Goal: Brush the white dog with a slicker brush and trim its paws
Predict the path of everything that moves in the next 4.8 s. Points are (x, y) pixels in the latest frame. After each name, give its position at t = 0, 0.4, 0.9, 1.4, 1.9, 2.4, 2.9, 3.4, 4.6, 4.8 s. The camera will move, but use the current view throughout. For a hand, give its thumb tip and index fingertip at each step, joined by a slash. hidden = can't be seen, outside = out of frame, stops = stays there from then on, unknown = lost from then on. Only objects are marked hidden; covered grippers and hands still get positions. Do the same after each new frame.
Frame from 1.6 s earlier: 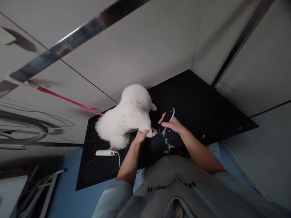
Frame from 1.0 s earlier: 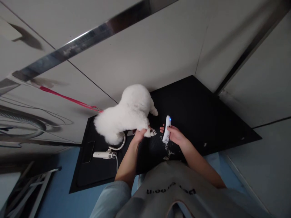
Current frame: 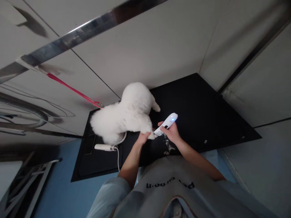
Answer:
white cordless pet trimmer: (166, 124) (166, 130) (169, 124) (167, 119) (165, 123) (158, 117) (175, 127) (189, 136) (204, 129) (205, 132)
fluffy white dog: (126, 113) (127, 114) (128, 113) (129, 112) (129, 112) (131, 116) (134, 120) hidden (132, 120) (131, 120)
left hand: (152, 130)/(152, 129) (151, 129)/(152, 130) (150, 126)/(152, 129) (152, 131)/(152, 131) (150, 130)/(150, 129) (146, 142)/(146, 141) (163, 134)/(163, 132) unknown
right hand: (160, 128)/(160, 124) (162, 131)/(161, 127) (165, 126)/(166, 123) (163, 121)/(165, 118) (162, 119)/(162, 120) (155, 105)/(155, 107) (173, 123)/(171, 122) (190, 130)/(187, 130) (203, 127)/(203, 127) (202, 132)/(205, 128)

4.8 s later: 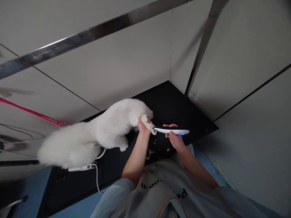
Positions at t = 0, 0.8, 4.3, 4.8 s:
white cordless pet trimmer: (172, 131) (173, 128) (143, 127) (142, 126)
fluffy white dog: (104, 130) hidden (120, 108) (123, 108)
right hand: (169, 130)/(172, 127) (167, 131)/(168, 124) (143, 131)/(143, 123) (141, 130)/(140, 122)

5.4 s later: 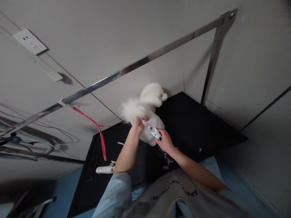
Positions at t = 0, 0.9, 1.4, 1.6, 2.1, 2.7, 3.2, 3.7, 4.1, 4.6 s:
white cordless pet trimmer: (157, 134) (156, 136) (156, 135) (156, 135) (155, 135) (157, 138) (156, 136) (161, 145) (157, 137) (159, 136)

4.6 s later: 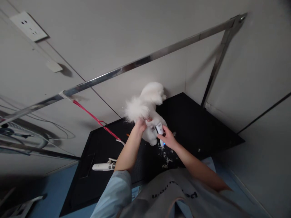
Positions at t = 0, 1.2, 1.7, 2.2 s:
white cordless pet trimmer: (161, 134) (159, 138) (168, 138) (185, 139)
left hand: (146, 110)/(143, 117) (147, 111)/(143, 117) (145, 111)/(142, 118) (143, 124)/(152, 127)
right hand: (158, 135)/(159, 127) (156, 136)/(156, 131) (168, 131)/(167, 130) (180, 136)/(182, 133)

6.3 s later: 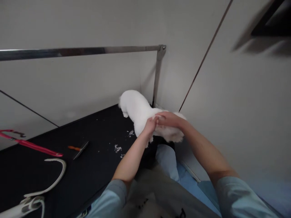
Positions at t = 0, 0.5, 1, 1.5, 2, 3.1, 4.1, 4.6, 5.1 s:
fluffy white dog: hidden (145, 115) (141, 123) (141, 121) (139, 118) (140, 118) (138, 121) (140, 123) (141, 128)

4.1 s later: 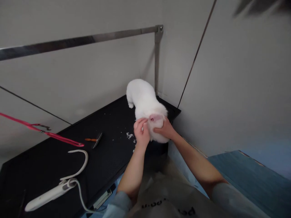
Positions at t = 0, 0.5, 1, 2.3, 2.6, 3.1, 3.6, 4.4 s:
fluffy white dog: (146, 106) (148, 108) (151, 110) (151, 112) (150, 110) (150, 111) (141, 112) (139, 105)
left hand: (146, 124)/(148, 121) (157, 125)/(154, 118) (168, 124)/(166, 124) (153, 127)/(151, 123) (132, 143)/(134, 144) (93, 189)/(93, 187) (146, 127)/(148, 122) (136, 131)/(133, 120)
right hand: (154, 129)/(156, 116) (160, 131)/(162, 119) (151, 152)/(149, 139) (159, 130)/(156, 124) (163, 128)/(163, 119) (162, 129)/(163, 120) unknown

